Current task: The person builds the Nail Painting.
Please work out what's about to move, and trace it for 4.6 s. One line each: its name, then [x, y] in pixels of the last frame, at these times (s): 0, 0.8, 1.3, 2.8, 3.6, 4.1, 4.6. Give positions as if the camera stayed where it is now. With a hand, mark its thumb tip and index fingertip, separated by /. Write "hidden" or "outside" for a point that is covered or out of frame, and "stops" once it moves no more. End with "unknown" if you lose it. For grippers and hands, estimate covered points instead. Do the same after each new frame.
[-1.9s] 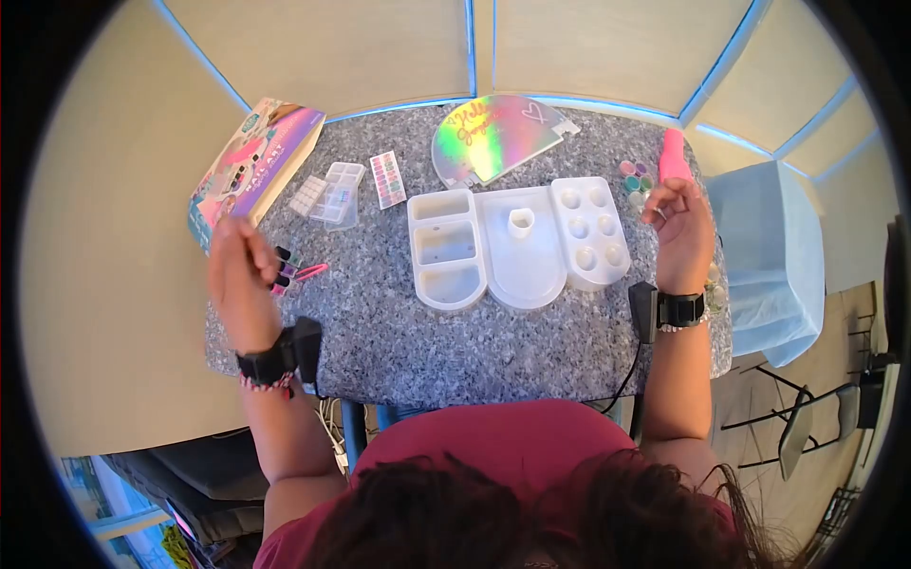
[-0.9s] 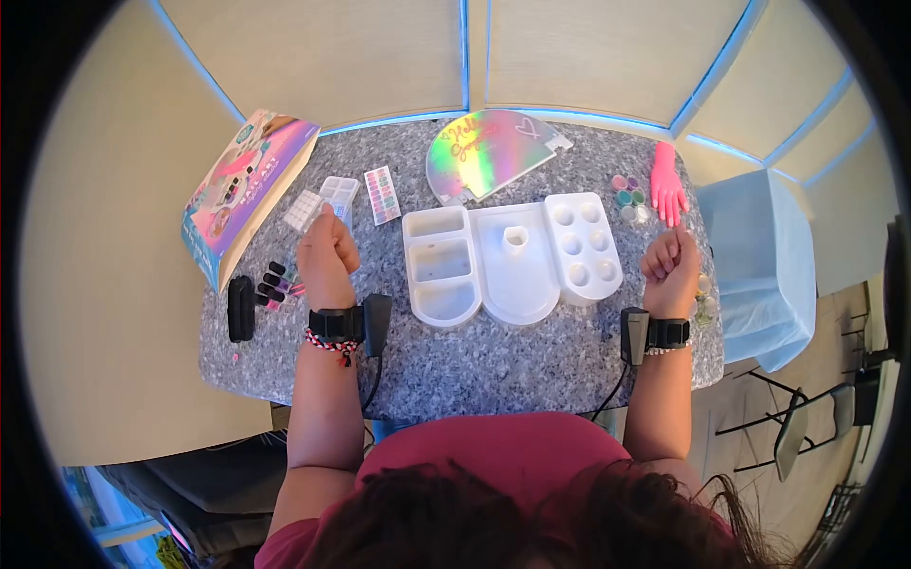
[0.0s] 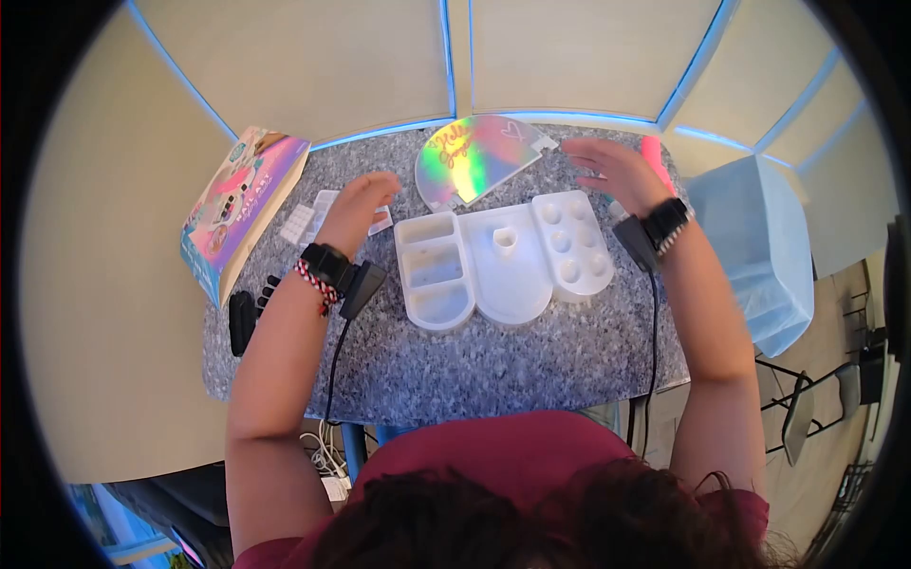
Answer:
holographic semicircular panel: [475, 156] [483, 157] [488, 149] [488, 189] stops
pink glitter pot: hidden hidden hidden [606, 179] [560, 199] [554, 207] [552, 208]
left hand: [389, 179]/[395, 173] [416, 157]/[412, 162] [402, 169]/[404, 150] [404, 232]/[402, 226] [412, 241]/[410, 236] [411, 244]/[411, 232] [440, 217]/[444, 202]
right hand: [598, 135]/[576, 136] [557, 130]/[554, 134] [575, 158]/[572, 161] [616, 170]/[611, 162] [568, 197]/[566, 185] [575, 199]/[572, 190] [616, 174]/[612, 159]

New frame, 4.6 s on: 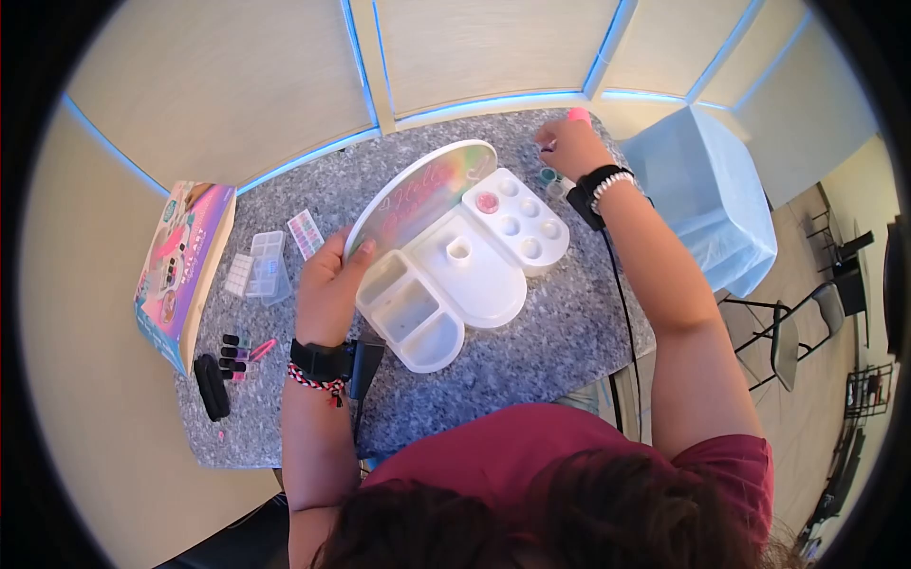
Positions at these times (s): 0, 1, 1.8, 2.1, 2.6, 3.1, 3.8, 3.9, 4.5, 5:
purple glitter pot: [547, 149] [503, 186] stops
blue glitter pot: [547, 175] [550, 172] [510, 222] stops
green glitter pot: hidden [557, 166] [557, 166] [556, 163] [555, 158] [523, 204] stops
silver glitter pot: [555, 189] [555, 189] [555, 189] [555, 189] [555, 189] [555, 189] [555, 189] [556, 192] [530, 243] [531, 247]
right hand: [545, 154]/[539, 139] [549, 177]/[551, 168] [514, 230]/[507, 211] [537, 167]/[536, 157] [554, 167]/[553, 153] [526, 209]/[521, 195] [555, 195]/[548, 180] [556, 197]/[554, 180] [528, 246]/[528, 229] [569, 188]/[562, 172]

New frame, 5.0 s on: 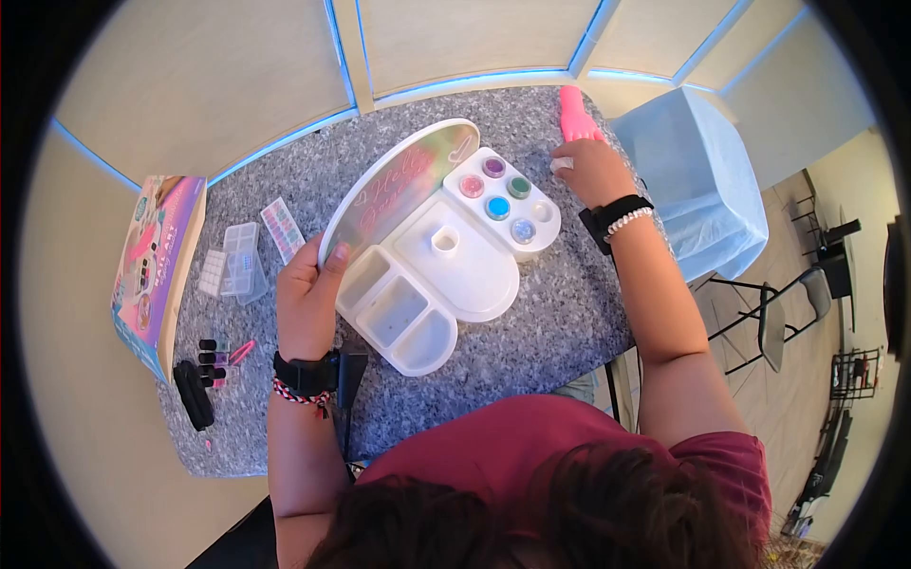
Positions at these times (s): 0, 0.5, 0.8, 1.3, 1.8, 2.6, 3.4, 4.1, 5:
holographic semicircular panel: [396, 184] [396, 184] [397, 184] [396, 183] [406, 168] stops
white glitter pot: [561, 165] [547, 202] [545, 207] [544, 210] [545, 223] [524, 277] [525, 276] [527, 276] hidden
bright pink nail polish bottle: [212, 383] [212, 383] [212, 383] [212, 383] [207, 380] [197, 376] [316, 308] [326, 305] [326, 305]
light pink nail polish bottle: [208, 370] [208, 370] [208, 370] [208, 370] [208, 370] [208, 370] [208, 370] [202, 366] [314, 316]
left hand: [340, 242]/[350, 227] [341, 243]/[351, 230] [340, 243]/[350, 229] [346, 245]/[349, 224] [198, 301]/[180, 280] [181, 384]/[170, 378] [310, 310]/[302, 288] [201, 370]/[192, 362] [322, 315]/[320, 299]
right hand: [563, 170]/[555, 152] [544, 213]/[540, 193] [541, 217]/[539, 199] [546, 216]/[542, 200] [550, 228]/[545, 207] [518, 291]/[526, 263] [521, 292]/[520, 263] [543, 241]/[536, 233] [515, 272]/[505, 259]

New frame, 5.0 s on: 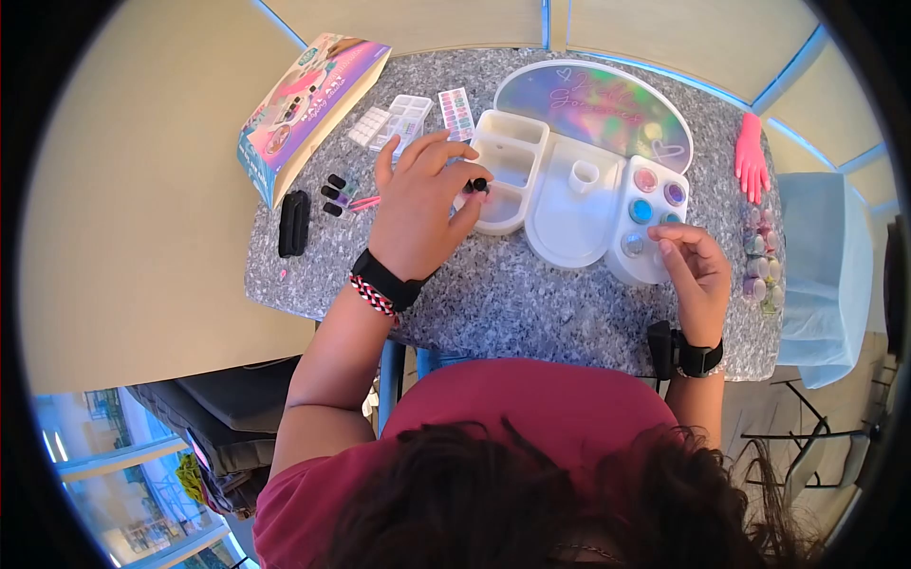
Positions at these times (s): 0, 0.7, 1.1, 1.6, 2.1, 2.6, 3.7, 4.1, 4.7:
purple nail polish bottle: [336, 195] [336, 195] [334, 195] [331, 195] [311, 148] [493, 194] stops
green nail polish bottle: [343, 185] [343, 185] [343, 185] [343, 185] [343, 185] [343, 185] [430, 176] [516, 204] [514, 198]
left hand: [477, 194]/[483, 178] [475, 192]/[479, 134] [420, 172]/[402, 122] [327, 184]/[313, 185] [299, 151]/[291, 140] [494, 197]/[497, 180] [401, 163]/[399, 151] [513, 204]/[516, 190] [514, 204]/[518, 187]

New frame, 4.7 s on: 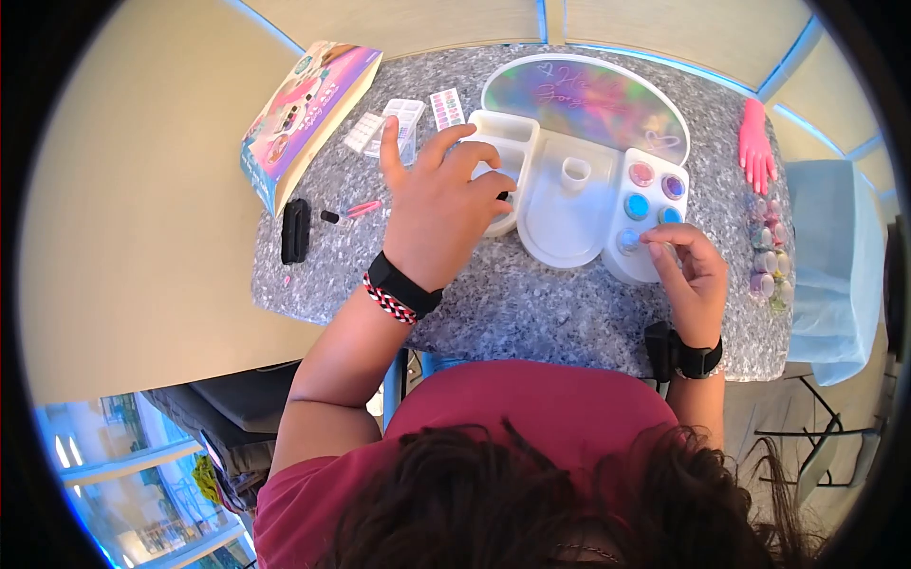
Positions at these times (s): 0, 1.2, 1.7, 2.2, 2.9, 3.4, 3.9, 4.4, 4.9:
green nail polish bottle: [505, 198] [529, 205] stops
clear nail polish bottle: [336, 219] [466, 212] [497, 221] stops
thin pink nail tools: [363, 209] [363, 209] [361, 208] [425, 215] [535, 225] [543, 228] stops
clear jar of green decorations: [780, 293] [780, 293] [780, 293] [780, 293] [780, 293] [783, 293] [785, 293] [787, 293] [708, 266]
left hand: [502, 205]/[505, 188] [455, 211]/[463, 202] [358, 211]/[352, 199] [419, 223]/[411, 212] [460, 227]/[454, 198] [459, 249]/[452, 214] [438, 210]/[439, 172] [545, 200]/[561, 187] [694, 280]/[703, 251]

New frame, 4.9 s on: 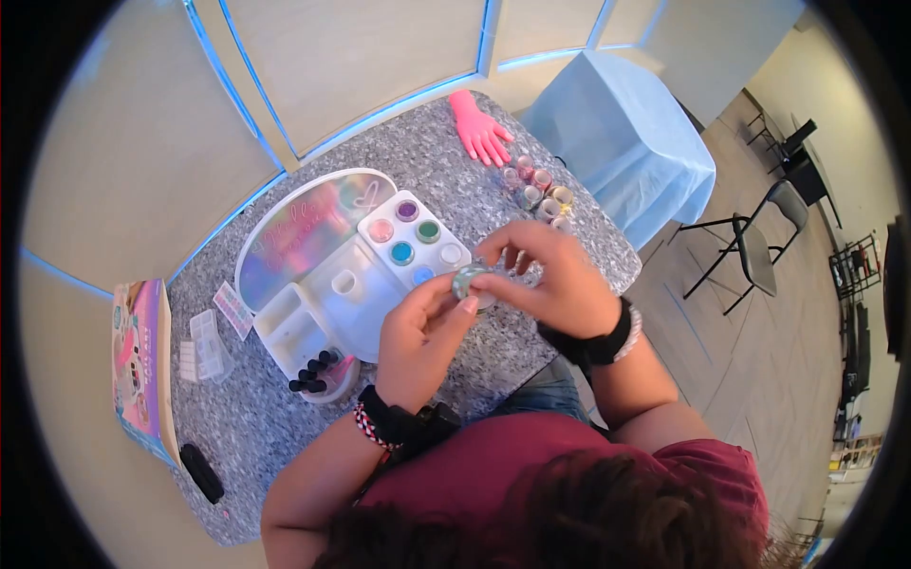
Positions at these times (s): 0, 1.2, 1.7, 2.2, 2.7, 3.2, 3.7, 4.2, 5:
clear jar of green decorations: [471, 282] [453, 300] [457, 300] [459, 300] [459, 301] [463, 313] [456, 312] [467, 304] [474, 309]
clear jar of yellow decorations: [561, 198] [466, 309] [470, 302] [469, 298] [471, 299] [471, 316] [458, 307] [469, 303] [479, 303]
left hand: [470, 301]/[466, 270] [454, 304]/[456, 280] [458, 306]/[454, 286] [451, 299]/[455, 282] [445, 294]/[458, 281] [452, 298]/[464, 285] [448, 297]/[458, 278] [456, 303]/[458, 273] [422, 302]/[439, 288]
right hand: [490, 274]/[493, 253] [482, 316]/[474, 302] [473, 317]/[472, 298] [557, 201]/[556, 185] [507, 250]/[504, 215] [487, 326]/[477, 301] [478, 324]/[468, 283] [487, 298]/[481, 275] [555, 184]/[546, 176]

